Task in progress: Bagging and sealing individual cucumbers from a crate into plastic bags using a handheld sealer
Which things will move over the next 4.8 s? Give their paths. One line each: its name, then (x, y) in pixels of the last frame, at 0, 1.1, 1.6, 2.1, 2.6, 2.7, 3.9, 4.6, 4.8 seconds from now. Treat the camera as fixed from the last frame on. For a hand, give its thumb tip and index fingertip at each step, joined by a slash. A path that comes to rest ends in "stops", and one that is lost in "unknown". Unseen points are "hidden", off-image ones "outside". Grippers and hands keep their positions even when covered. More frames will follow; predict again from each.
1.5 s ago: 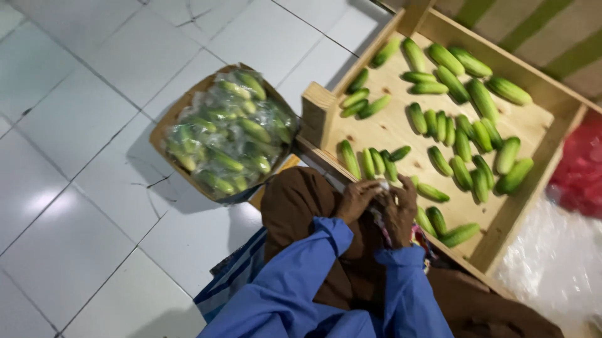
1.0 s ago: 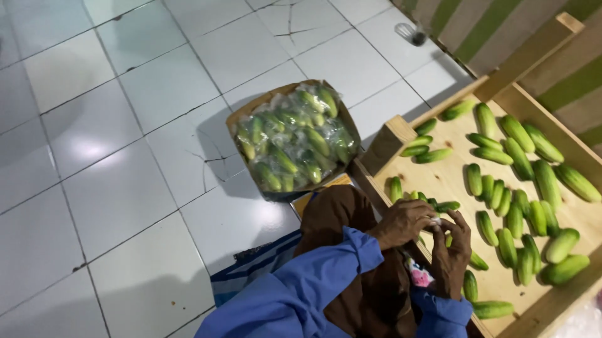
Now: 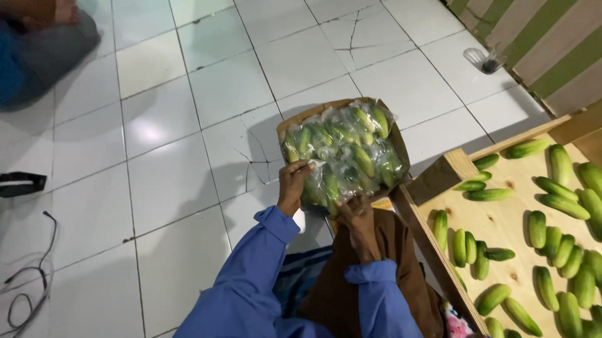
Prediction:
cucumber wrapped in clear plastic: (330, 186) (318, 181) (319, 181) (318, 181) (312, 184) stops
small green cucumber: (492, 299) (492, 299) (492, 299) (492, 299) (492, 299) (492, 299) (500, 294) (516, 299) (520, 299)
left hand: (315, 162)/(313, 163) (294, 168)/(293, 165) (295, 167)/(296, 163) (297, 166)/(297, 162) (362, 207)/(369, 200) (377, 216)/(385, 208) (480, 299)/(503, 294) (523, 306)/(516, 292) (532, 314)/(511, 288)
right hand: (337, 201)/(353, 189) (310, 202)/(318, 198) (314, 201)/(322, 196) (326, 199)/(330, 191) (375, 214)/(370, 200) (393, 224)/(386, 207) (468, 300)/(486, 298) (488, 300)/(516, 302) (498, 306)/(516, 306)

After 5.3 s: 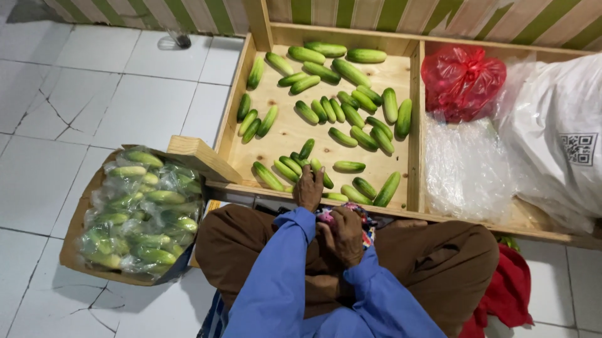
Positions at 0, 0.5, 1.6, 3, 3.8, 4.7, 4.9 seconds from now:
small green cucumber: (316, 168) (301, 169) hidden (341, 208) (324, 197) (415, 177) (433, 174)
colorful floral cloth: (344, 218) (347, 227) (338, 212) (345, 230) (343, 218) (359, 219) (359, 219)
left hand: (322, 169)/(315, 171) (302, 170)/(295, 163) (336, 220)/(341, 211) (331, 230)/(324, 214) (315, 186)/(326, 189) (419, 163)/(413, 174) (434, 155)/(432, 167)
right hand: (319, 224)/(331, 213) (336, 234)/(335, 220) (340, 237)/(335, 218) (354, 211)/(340, 206) (346, 217)/(353, 216) (436, 190)/(454, 177) (446, 187)/(450, 183)

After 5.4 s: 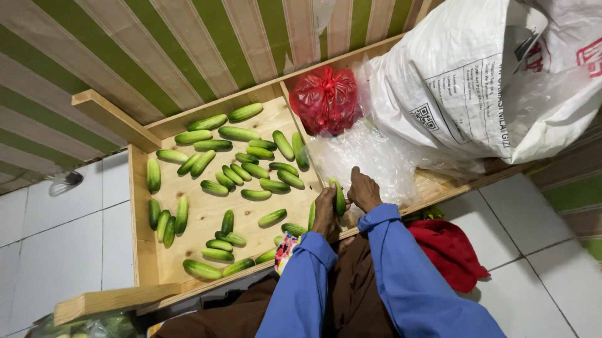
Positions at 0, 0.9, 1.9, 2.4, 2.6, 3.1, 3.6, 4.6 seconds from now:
small green cucumber: (338, 197) (254, 232) (259, 260) (274, 248) (277, 248) (267, 259) (251, 278) (257, 270)
small clear plastic bag: (356, 188) (275, 211) (208, 261) (242, 262) (245, 258) (234, 259) (225, 261) (224, 267)
left hand: (335, 183)/(341, 190) (244, 226)/(254, 215) (193, 285)/(223, 274) (248, 281)/(222, 266) (254, 278)/(246, 272) (227, 281)/(229, 278) (223, 272)/(225, 270) (259, 278)/(258, 278)
right hand: (354, 189)/(355, 180) (308, 211)/(313, 192) (240, 273)/(245, 269) (259, 263)/(268, 260) (260, 260)/(269, 259) (249, 278)/(257, 258) (261, 281)/(260, 268) (270, 277)/(267, 261)

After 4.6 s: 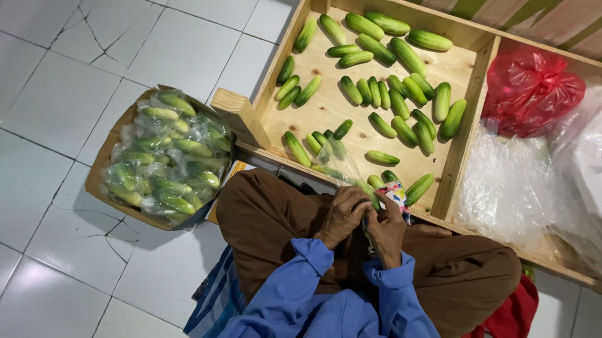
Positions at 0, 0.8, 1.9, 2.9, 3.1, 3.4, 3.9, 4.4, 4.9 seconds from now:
small green cucumber: (368, 192) (358, 167) (364, 175) (354, 173) (358, 173) (364, 176) (365, 176) (359, 187) (370, 185)
small clear plastic bag: (342, 167) (360, 164) (369, 170) (363, 166) (365, 167) (370, 168) (369, 171) (364, 181) (371, 181)
left hand: (370, 201)/(368, 199) (345, 154)/(352, 149) (370, 163)/(363, 161) (355, 150)/(361, 151) (361, 157)/(362, 151) (372, 152)/(365, 154) (377, 156)/(371, 156) (373, 168)/(370, 160) (382, 165)/(386, 160)
right hand: (372, 206)/(378, 191) (378, 166)/(383, 161) (385, 162)/(388, 158) (383, 156)/(384, 153) (385, 156)/(385, 153) (385, 157)/(387, 151) (374, 167)/(383, 150) (375, 168)/(382, 163) (379, 173)/(387, 162)

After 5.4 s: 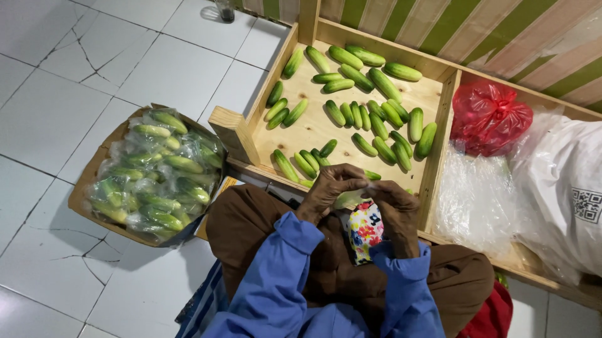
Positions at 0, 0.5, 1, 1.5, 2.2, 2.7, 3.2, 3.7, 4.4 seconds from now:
small green cucumber: (347, 200) (344, 207) (350, 206) (340, 201) (335, 190) (324, 183) (342, 192) (326, 185) (321, 185)
small clear plastic bag: (351, 197) (348, 203) (352, 202) (343, 197) (335, 194) (325, 189) (341, 192) (326, 186) (320, 187)
left hand: (367, 181)/(364, 174) (360, 181)/(366, 177) (362, 182)/(363, 184) (363, 177)/(367, 175) (332, 193)/(341, 205) (333, 195)/(333, 191) (327, 189)/(328, 185) (323, 185)/(328, 183) (316, 185)/(314, 180)
right hand: (365, 193)/(370, 183) (359, 193)/(364, 183) (363, 189)/(365, 175) (360, 182)/(365, 174) (346, 221)/(343, 218) (339, 220)/(338, 216) (332, 207)/(330, 194) (335, 182)/(335, 179) (325, 192)/(323, 186)

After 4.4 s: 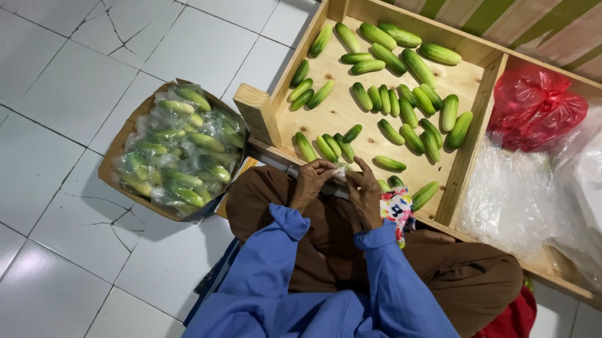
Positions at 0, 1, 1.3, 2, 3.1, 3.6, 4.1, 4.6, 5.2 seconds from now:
small green cucumber: (342, 172) (342, 168) (339, 168) (339, 167) (284, 177) (218, 170) (219, 174) stops
small clear plastic bag: (341, 174) (342, 172) (340, 172) (337, 170) (283, 179) (218, 173) (218, 176) stops
left hand: (337, 171)/(335, 166) (336, 175)/(336, 172) (335, 176)/(335, 175) (340, 174)/(331, 168) (258, 175)/(267, 177) (201, 186)/(206, 187) (207, 189)/(209, 190) (215, 196)/(218, 194) (217, 198)/(215, 196)
right hand: (346, 179)/(345, 173) (343, 181)/(341, 179) (344, 176)/(344, 176) (343, 177)/(345, 174) (299, 184)/(304, 156) (229, 171)/(235, 157) (223, 166)/(228, 160) (223, 167)/(221, 151) (227, 169)/(228, 163)

